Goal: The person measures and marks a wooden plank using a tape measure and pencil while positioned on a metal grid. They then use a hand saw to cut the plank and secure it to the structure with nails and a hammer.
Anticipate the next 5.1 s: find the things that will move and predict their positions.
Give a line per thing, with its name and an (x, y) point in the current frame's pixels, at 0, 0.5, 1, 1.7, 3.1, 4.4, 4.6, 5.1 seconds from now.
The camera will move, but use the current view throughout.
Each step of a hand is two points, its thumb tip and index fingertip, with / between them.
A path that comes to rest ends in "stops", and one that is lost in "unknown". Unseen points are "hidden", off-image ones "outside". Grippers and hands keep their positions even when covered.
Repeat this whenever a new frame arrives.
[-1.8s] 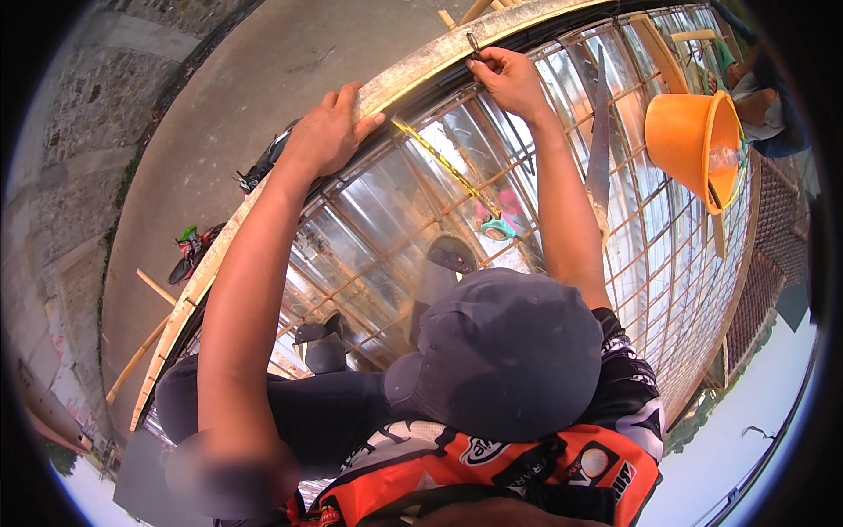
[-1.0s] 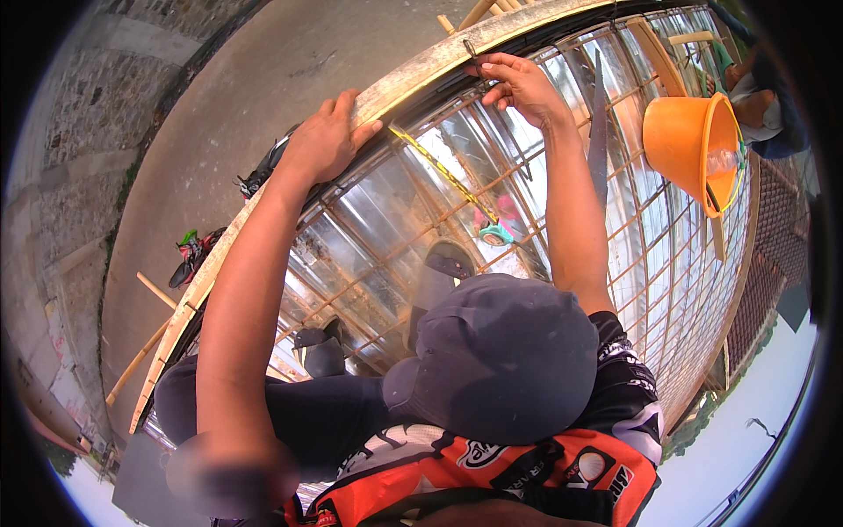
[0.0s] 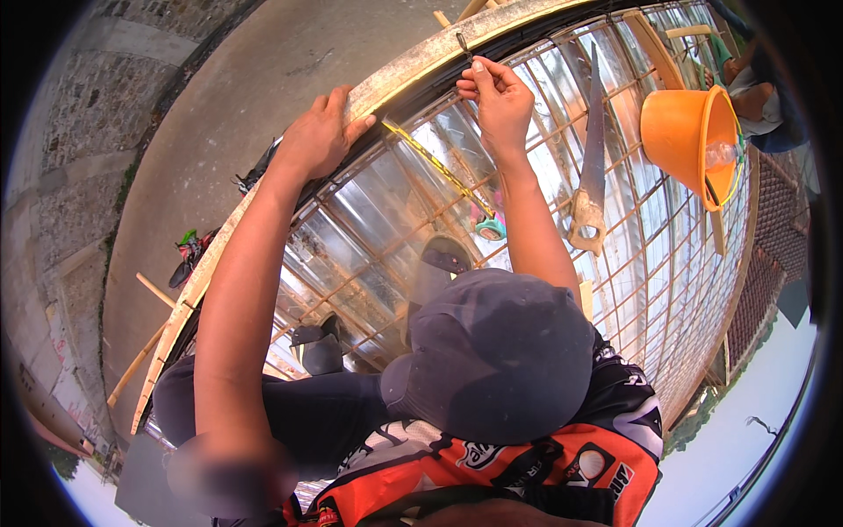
thin metal tie wire: (469, 55) (466, 55) (465, 52) (472, 43) (473, 64) (433, 127) (449, 107) (464, 80)
left hand: (370, 116)/(345, 89) (370, 114)/(345, 87) (369, 117)/(342, 90) (371, 117)/(347, 89) (368, 119)/(344, 90) (429, 113)/(410, 113) (425, 107)/(412, 95) (442, 103)/(442, 107)
right hand: (471, 66)/(469, 62) (459, 76)/(462, 69) (458, 59)/(469, 57) (480, 52)/(482, 61) (411, 120)/(419, 117) (452, 148)/(435, 126) (483, 115)/(472, 105) (473, 67)/(471, 83)

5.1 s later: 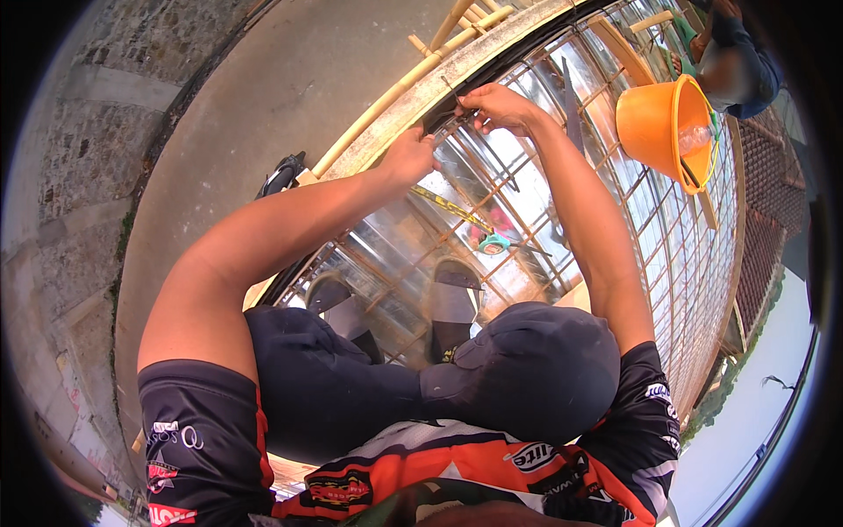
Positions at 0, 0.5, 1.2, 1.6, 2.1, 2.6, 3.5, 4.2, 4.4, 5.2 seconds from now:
thin metal tie wire: (450, 112) (461, 114) (469, 120) (464, 117) (467, 110) (460, 139) (456, 98) (448, 118) (464, 111) (461, 143)
left hand: (434, 137)/(434, 139) (467, 134)/(454, 122) (458, 146)/(452, 129) (453, 122)/(454, 127) (463, 138)/(458, 143) (465, 106)/(470, 155) (459, 126)/(441, 126) (438, 166)/(433, 162) (451, 157)/(441, 156) (454, 183)/(436, 188)
right hand: (457, 99)/(457, 114) (455, 93)/(463, 108) (483, 93)/(476, 99) (478, 90)/(480, 108) (479, 73)/(483, 92) (460, 161)/(456, 143) (451, 98)/(456, 85) (456, 89)/(461, 112) (486, 84)/(481, 102) (467, 138)/(475, 124)

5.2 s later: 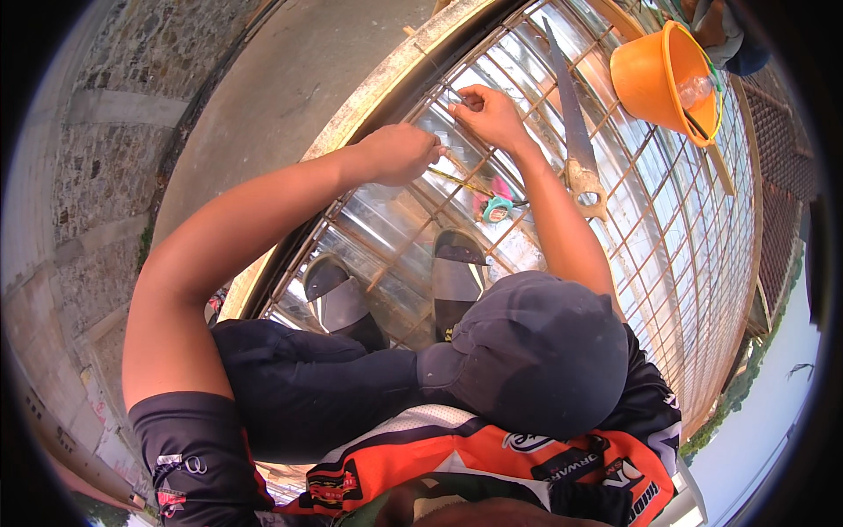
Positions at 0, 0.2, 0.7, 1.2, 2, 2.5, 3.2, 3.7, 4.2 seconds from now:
thin metal tie wire: (447, 112) (454, 111) (457, 105) (451, 92) (456, 89) (449, 92) (452, 89) (451, 78) (439, 62)
left hand: (441, 150)/(425, 158) (458, 155)/(449, 157) (455, 150)/(452, 149) (443, 148)/(445, 121) (445, 169)/(446, 150) (430, 146)/(429, 131) (422, 75)/(415, 29) (424, 78)/(417, 30) (308, 223)/(303, 219)
right hand: (454, 107)/(462, 94) (457, 107)/(463, 103) (459, 92)/(459, 101) (462, 74)/(466, 83) (467, 78)/(471, 77) (468, 131)/(468, 130) (470, 108)/(470, 97) (470, 89)/(478, 82) (413, 210)/(406, 197)

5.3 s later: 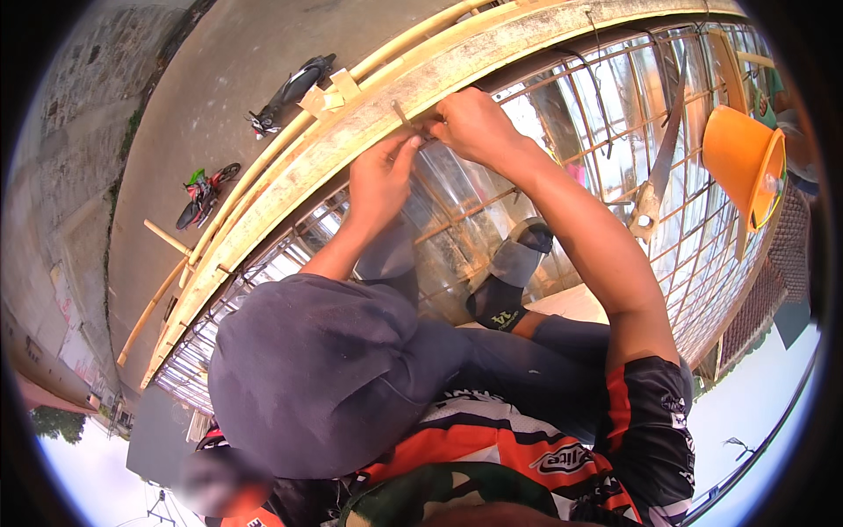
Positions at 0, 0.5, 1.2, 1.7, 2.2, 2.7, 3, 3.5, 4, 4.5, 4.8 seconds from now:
left hand: (418, 141)/(417, 135) (420, 147)/(418, 141) (433, 179)/(436, 151) (418, 153)/(408, 130) (418, 138)/(412, 129) (422, 161)/(431, 140) (423, 162)/(411, 129) (418, 151)/(412, 126) (424, 179)/(425, 142) (411, 161)/(411, 140) (422, 162)/(412, 128)
right hand: (432, 126)/(431, 120) (436, 135)/(435, 124) (430, 135)/(431, 130) (447, 130)/(439, 123) (442, 134)/(437, 125) (430, 135)/(431, 124) (436, 129)/(420, 117) (436, 140)/(424, 127) (412, 136)/(421, 128) (437, 131)/(427, 122) (427, 130)/(424, 126)

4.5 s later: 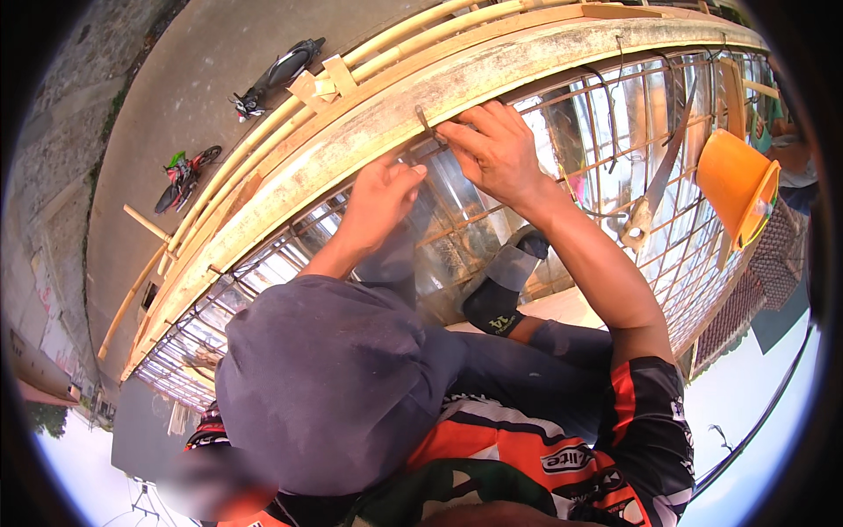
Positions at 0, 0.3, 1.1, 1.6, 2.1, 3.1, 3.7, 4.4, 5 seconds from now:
thin metal tie wire: (433, 133) (431, 132) (433, 140) (432, 134) (434, 142) (436, 105) (463, 188) (434, 139) (421, 133)
left hand: (422, 167)/(419, 143) (433, 169)/(421, 131) (447, 158)/(458, 163) (422, 139)/(432, 134) (414, 164)/(434, 173) (360, 125)/(356, 117) (397, 159)/(395, 144) (378, 151)/(393, 152) (398, 132)/(407, 132)
right hand: (452, 139)/(443, 129) (440, 136)/(437, 131) (441, 151)/(445, 138) (454, 143)/(437, 128) (452, 144)/(447, 128) (466, 104)/(477, 102) (510, 231)/(508, 225) (451, 140)/(446, 134) (433, 130)/(434, 143)

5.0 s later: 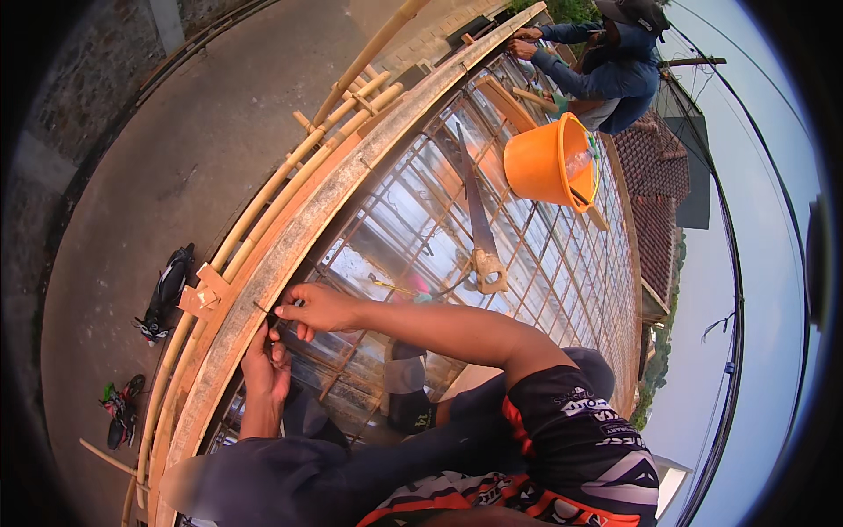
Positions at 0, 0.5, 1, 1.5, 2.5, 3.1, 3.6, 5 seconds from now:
thin metal tie wire: (273, 315) (275, 318) (284, 302) (303, 318) (262, 343) (282, 317) (285, 313) (308, 323)
left hand: (258, 322)/(264, 319) (254, 340)/(267, 333) (304, 334)/(320, 332) (282, 334)/(302, 339) (263, 321)/(276, 317) (261, 328)/(280, 330) (264, 337)/(283, 336) (315, 345)/(326, 353)
right hand: (277, 310)/(285, 318) (288, 284)/(294, 301) (294, 294)/(308, 305) (329, 304)/(330, 315) (289, 316)/(273, 319) (288, 313)/(302, 317) (288, 307)/(310, 323) (330, 344)/(327, 338)

